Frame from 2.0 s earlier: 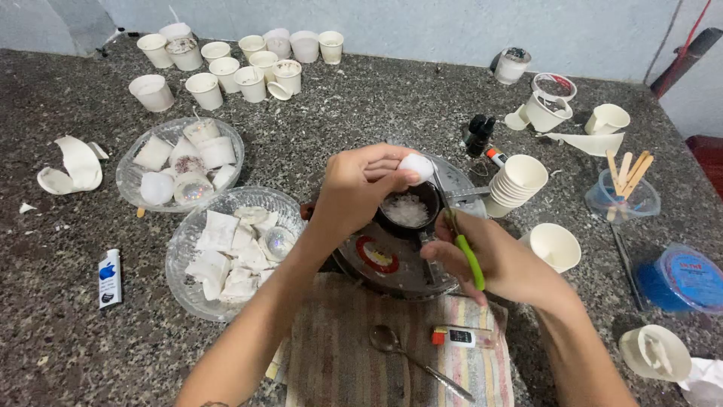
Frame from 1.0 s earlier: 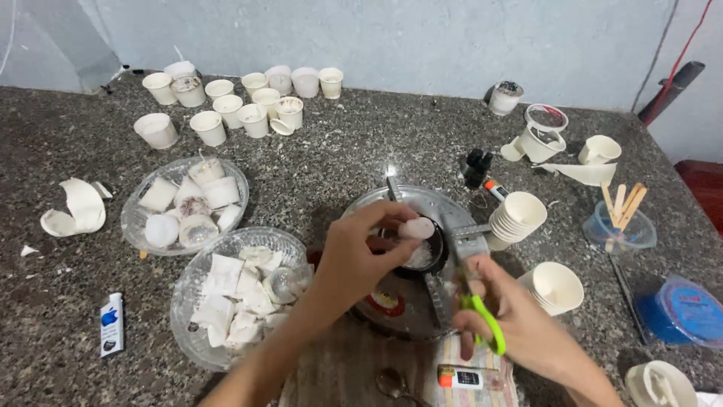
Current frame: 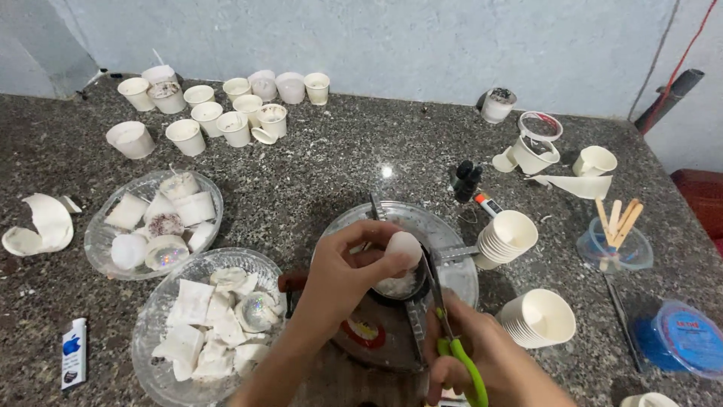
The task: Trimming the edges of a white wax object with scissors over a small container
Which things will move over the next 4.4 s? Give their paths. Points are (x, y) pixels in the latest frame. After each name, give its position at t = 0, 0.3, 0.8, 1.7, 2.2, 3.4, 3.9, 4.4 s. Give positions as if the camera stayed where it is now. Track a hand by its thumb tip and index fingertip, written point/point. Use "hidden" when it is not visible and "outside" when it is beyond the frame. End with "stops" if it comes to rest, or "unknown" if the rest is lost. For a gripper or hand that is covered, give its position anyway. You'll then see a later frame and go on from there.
round white wax piece: (403, 249) (400, 255) (394, 257) (418, 239) (423, 225) (419, 229) (411, 228) (405, 226)
green-handled scissors: (445, 326) (440, 323) (423, 321) (433, 309) (439, 296) (434, 289) (425, 295) (422, 299)
left hand: (407, 257)/(404, 238) (403, 256)/(407, 236) (393, 258)/(392, 244) (411, 226)/(406, 275) (419, 213)/(398, 241) (415, 212)/(399, 253) (399, 210)/(393, 252) (396, 210)/(385, 244)
right hand: (433, 364)/(421, 332) (432, 369)/(425, 341) (419, 376)/(403, 333) (404, 352)/(410, 305) (405, 336)/(413, 289) (399, 317)/(421, 302) (391, 317)/(416, 316) (405, 323)/(410, 320)

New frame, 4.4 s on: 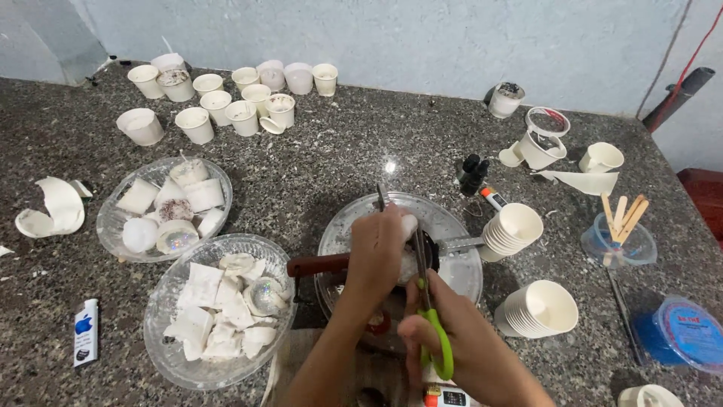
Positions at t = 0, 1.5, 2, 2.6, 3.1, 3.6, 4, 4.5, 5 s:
round white wax piece: (408, 225) (409, 223) (404, 222) (414, 233) (410, 230) (410, 232) (411, 229) (393, 203) (408, 233)
green-handled scissors: (425, 296) (420, 291) (418, 296) (425, 295) (428, 295) (428, 297) (430, 292) (455, 278) (424, 301)
left hand: (399, 209)/(388, 242) (400, 205)/(390, 248) (397, 207)/(371, 237) (409, 215)/(382, 247) (405, 209)/(383, 250) (405, 211)/(384, 247) (407, 207)/(381, 241) (402, 201)/(406, 196) (390, 205)/(407, 233)
right hand: (408, 319)/(412, 318) (400, 311)/(404, 319) (384, 313)/(405, 321) (406, 310)/(409, 312) (407, 317)/(414, 319) (395, 323)/(419, 321) (408, 317)/(418, 322) (431, 294)/(441, 305) (382, 328)/(405, 311)

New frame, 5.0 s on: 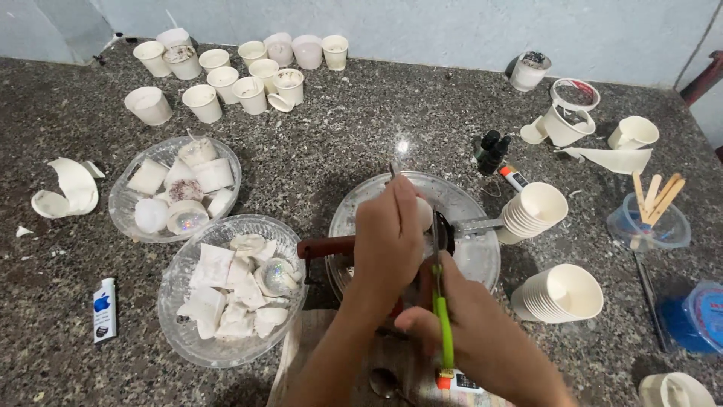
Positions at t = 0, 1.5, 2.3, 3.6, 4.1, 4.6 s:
left hand: (403, 184)/(420, 214) (402, 185)/(414, 223) (402, 186)/(408, 218) (415, 193)/(413, 212) stops
right hand: (394, 312)/(418, 294) (385, 316)/(403, 281) (385, 303)/(408, 280) (390, 311)/(416, 298) (396, 299)/(433, 310) (402, 294)/(434, 297)

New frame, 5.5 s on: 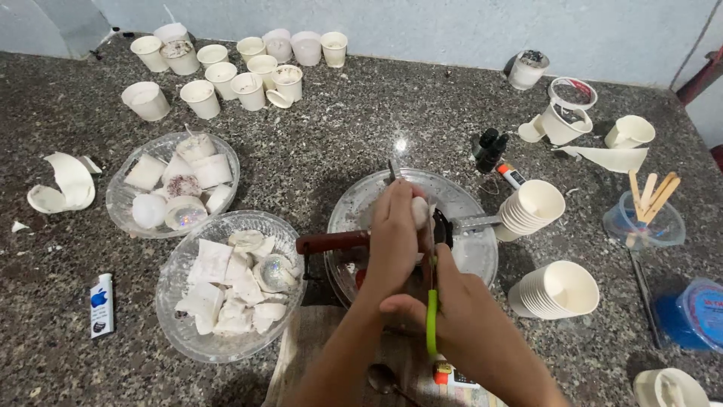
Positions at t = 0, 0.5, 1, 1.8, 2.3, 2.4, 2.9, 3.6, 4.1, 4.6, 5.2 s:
round white wax piece: (419, 211) (414, 203) (400, 199) (444, 216) (428, 222) (412, 203) (409, 207) (410, 208) (406, 205) (427, 216) (433, 215)
green-handled scissors: (432, 276) (445, 270) (442, 273) (470, 258) (484, 258) (512, 255) (493, 318) (476, 318) (493, 305) (490, 263) (483, 260)
left hand: (406, 185)/(424, 204) (426, 174)/(409, 222) (396, 184)/(404, 181) (456, 235)/(450, 201) (441, 231)/(424, 222) (427, 214)/(413, 192) (425, 217)/(416, 195) (425, 218)/(416, 199) (419, 215)/(412, 195) (438, 223)/(430, 208) (439, 219)/(439, 195)
right hand: (384, 304)/(425, 267) (403, 289)/(440, 293) (407, 294)/(433, 296) (456, 294)/(476, 255) (473, 303)/(495, 244) (506, 291)/(517, 254) (488, 356)/(520, 317) (480, 342)/(497, 331) (472, 337)/(513, 318) (484, 308)/(514, 261) (486, 298)/(502, 259)

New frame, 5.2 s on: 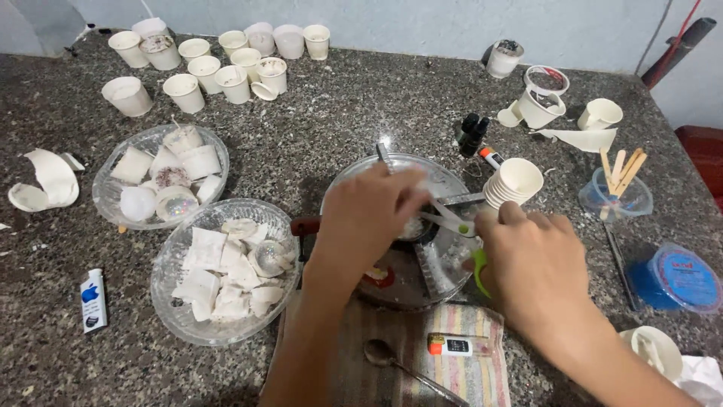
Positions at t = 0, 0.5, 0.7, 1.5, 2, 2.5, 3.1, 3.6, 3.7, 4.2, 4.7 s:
round white wax piece: (418, 190) (412, 180) (405, 177) (406, 180) (418, 200) (418, 184) (415, 190) (410, 189) stops
green-handled scissors: (467, 232) (496, 266) (491, 272) (486, 268) (454, 238) (465, 232) (485, 251) (483, 243) (483, 242) (489, 245) (462, 234)
left hand: (425, 193)/(423, 172) (423, 186)/(414, 175) (418, 184)/(408, 169) (415, 186)/(409, 169) (429, 205)/(413, 209) (426, 185)/(425, 170) (422, 190)/(423, 173) (422, 189)/(415, 174) (419, 189)/(414, 175) (416, 189)/(410, 174) (425, 205)/(412, 211)
right hand: (471, 267)/(484, 229) (485, 298)/(525, 274) (468, 300)/(523, 295) (481, 295)/(505, 284) (449, 275)/(483, 238) (473, 270)/(484, 232) (497, 286)/(511, 268) (511, 268)/(511, 268) (512, 267)/(513, 265) (518, 266)/(516, 265) (460, 276)/(488, 235)

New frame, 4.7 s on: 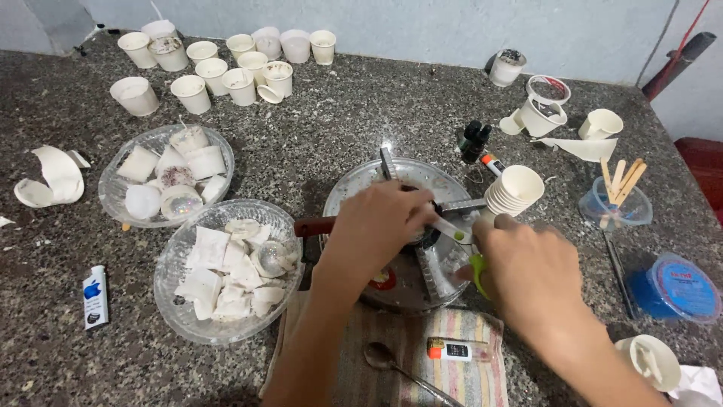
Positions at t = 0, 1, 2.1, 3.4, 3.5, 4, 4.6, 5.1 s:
round white wax piece: (411, 191) (411, 189) hidden (390, 184) (388, 184) (393, 193) (397, 193) (420, 199)
green-handled scissors: (463, 239) (481, 289) (478, 250) (479, 330) (506, 339) (487, 335) (493, 304) (489, 270)
left hand: (428, 209)/(414, 215) (423, 193)/(420, 176) (448, 203)/(450, 184) (400, 201)/(386, 185) (399, 203)/(388, 184) (401, 207)/(388, 191) (408, 210)/(394, 194) (431, 213)/(423, 186)
right hand: (461, 280)/(489, 240) (467, 316)/(502, 297) (480, 275)/(500, 260) (459, 368)/(491, 335) (484, 370)/(521, 343) (481, 363)/(515, 340) (510, 336)/(521, 315) (479, 301)/(517, 277)

